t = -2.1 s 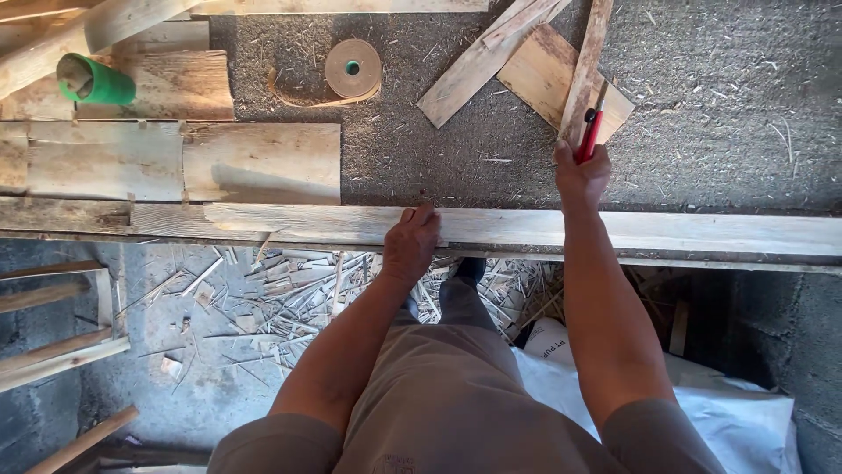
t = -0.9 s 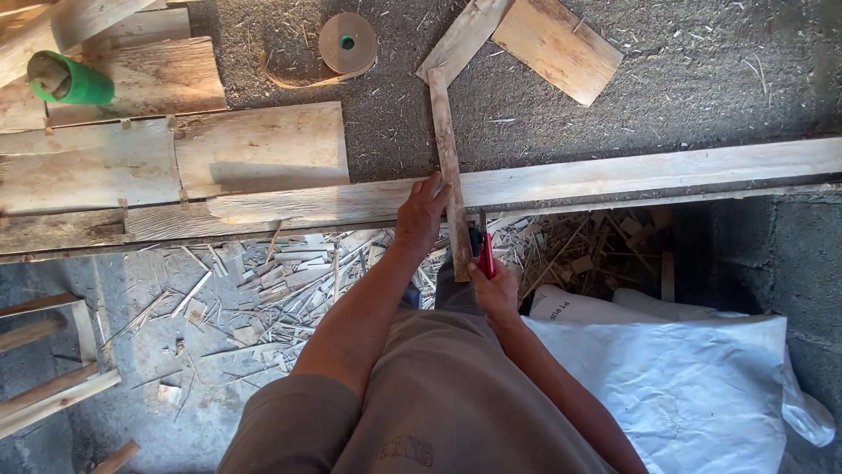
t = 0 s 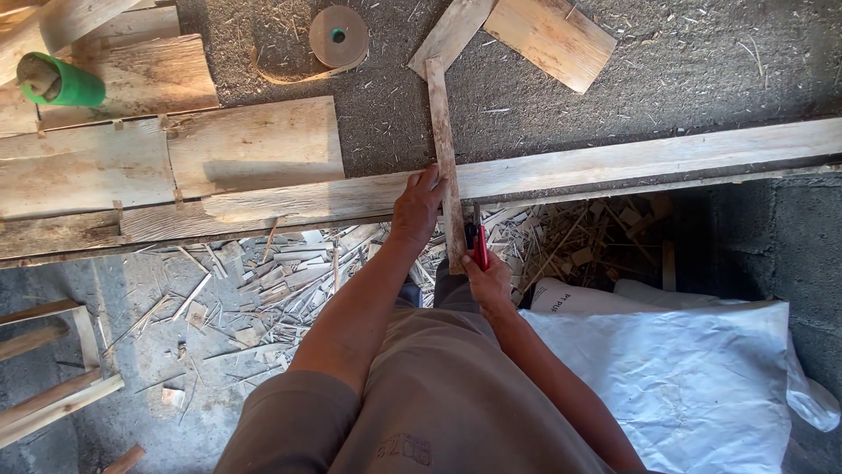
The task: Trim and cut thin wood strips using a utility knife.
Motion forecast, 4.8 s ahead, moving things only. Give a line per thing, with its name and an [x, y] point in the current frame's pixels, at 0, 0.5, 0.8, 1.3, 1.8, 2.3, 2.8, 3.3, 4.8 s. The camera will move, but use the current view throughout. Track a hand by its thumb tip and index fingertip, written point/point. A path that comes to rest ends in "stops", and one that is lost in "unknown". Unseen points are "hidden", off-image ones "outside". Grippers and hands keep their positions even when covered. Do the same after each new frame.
red utility knife: [479, 244] [479, 241] [478, 241] [478, 218] [486, 201] [472, 213] [470, 198] [462, 193] [473, 194]
left hand: [432, 201]/[446, 178] [432, 200]/[446, 178] [437, 204]/[445, 179] [444, 211]/[445, 180] [446, 204]/[449, 175] [449, 205]/[450, 174] [444, 200]/[451, 176] stops
right hand: [465, 257]/[466, 254] [464, 257]/[466, 253] [464, 257]/[465, 253] [478, 238]/[485, 208] [470, 234]/[471, 204] [441, 256]/[466, 219] [473, 229]/[477, 193] [470, 221]/[474, 188] [481, 215]/[482, 184]

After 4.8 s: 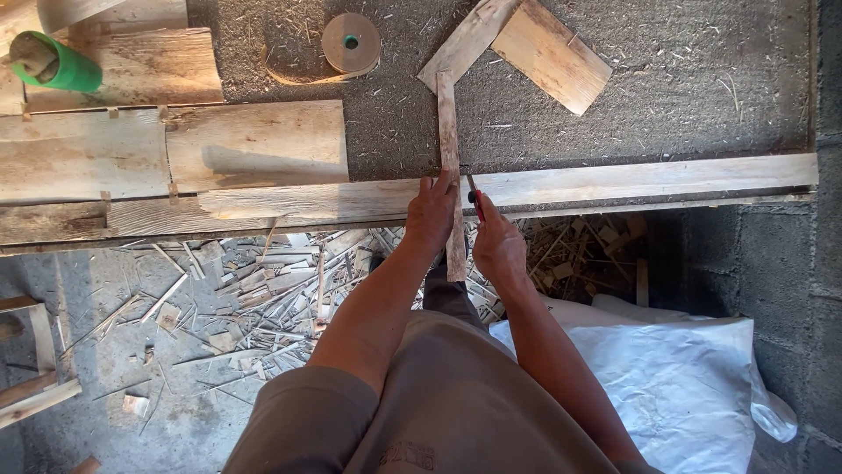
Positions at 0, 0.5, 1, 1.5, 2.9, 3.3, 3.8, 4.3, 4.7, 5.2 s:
red utility knife: [476, 203] [467, 204] [466, 233] [469, 197] [477, 203] [469, 200] [470, 231] [471, 195] [467, 201] [468, 237]
right hand: [484, 224]/[486, 194] [480, 220]/[474, 197] [478, 257]/[476, 230] [479, 218]/[479, 190] [483, 225]/[484, 195] [480, 215]/[474, 188] [480, 251]/[473, 224] [481, 213]/[478, 183] [477, 220]/[472, 194] [480, 255]/[475, 227]

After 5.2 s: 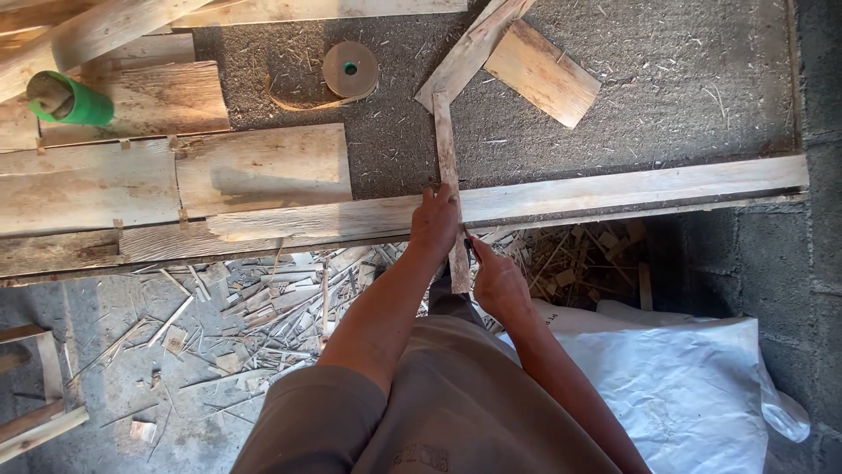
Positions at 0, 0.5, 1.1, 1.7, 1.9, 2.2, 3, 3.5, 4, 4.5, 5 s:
red utility knife: [471, 246] [468, 207] [463, 232] [489, 241] [495, 252] [490, 249] [504, 112] stops
short narrow wood slat: [450, 192] [447, 191] [445, 192] [455, 197] [464, 198] [475, 193] [536, 54] stops
left hand: [451, 209]/[450, 198] [446, 214]/[448, 206] [447, 215]/[446, 200] [448, 230]/[453, 201] [446, 229]/[451, 203] [456, 226]/[448, 196] [413, 235]/[412, 200] [410, 236]/[414, 199] [416, 245]/[426, 203] [418, 240]/[419, 205] [419, 237]/[411, 200]
right hand: [483, 263]/[477, 236] [477, 228]/[476, 198] [475, 256]/[469, 225] [471, 277]/[470, 257] [468, 278]/[476, 263] [468, 278]/[476, 274] [503, 147]/[517, 111] [476, 204]/[482, 174] [473, 207]/[480, 177] [475, 207]/[478, 180] [489, 186]/[491, 193]

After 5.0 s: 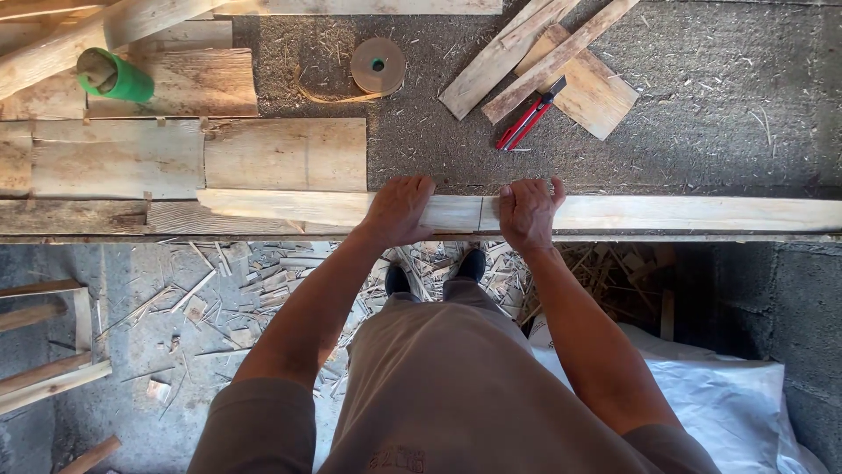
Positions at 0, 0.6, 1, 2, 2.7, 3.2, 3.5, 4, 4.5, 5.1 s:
long pale wood strip: [522, 213] [536, 216] [661, 209] [661, 188] [643, 202] [643, 204] [645, 214] [650, 216] stops
pale wood strip offcut: hidden [355, 184] [350, 205] [258, 176] [266, 171] stops
left hand: [430, 231]/[425, 193] [455, 232]/[458, 194] [494, 233]/[485, 225] [406, 185]/[413, 175] [464, 202]/[475, 207] [465, 207]/[461, 202] [462, 213]/[460, 207] [451, 228]/[458, 205] [466, 233]/[464, 201] [465, 225]/[462, 208]
right hand: [506, 187]/[508, 194] [507, 195]/[512, 204] [522, 196]/[526, 214] [492, 185]/[501, 198] [479, 184]/[484, 192] [509, 195]/[502, 191] [510, 201]/[505, 198] [513, 203]/[514, 203] [510, 209]/[515, 205] [511, 225]/[514, 206]

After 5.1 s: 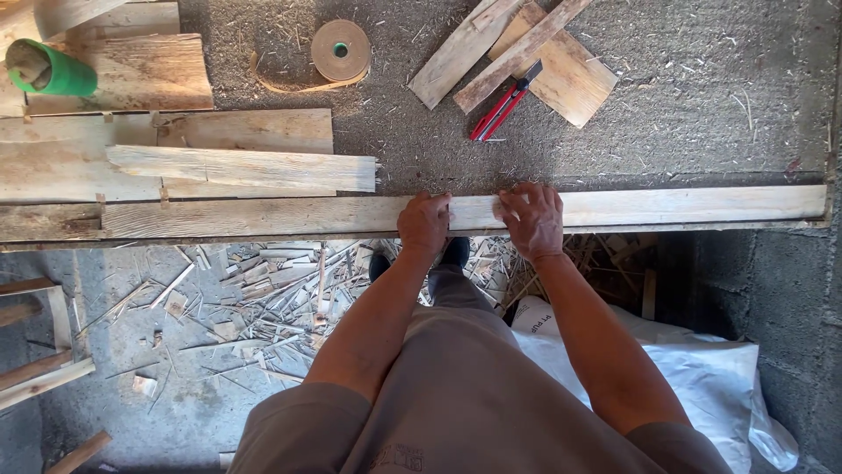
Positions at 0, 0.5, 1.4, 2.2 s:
left hand: [452, 216]/[448, 199] [446, 220]/[446, 208] [443, 221]/[446, 205] [457, 230]/[462, 211]

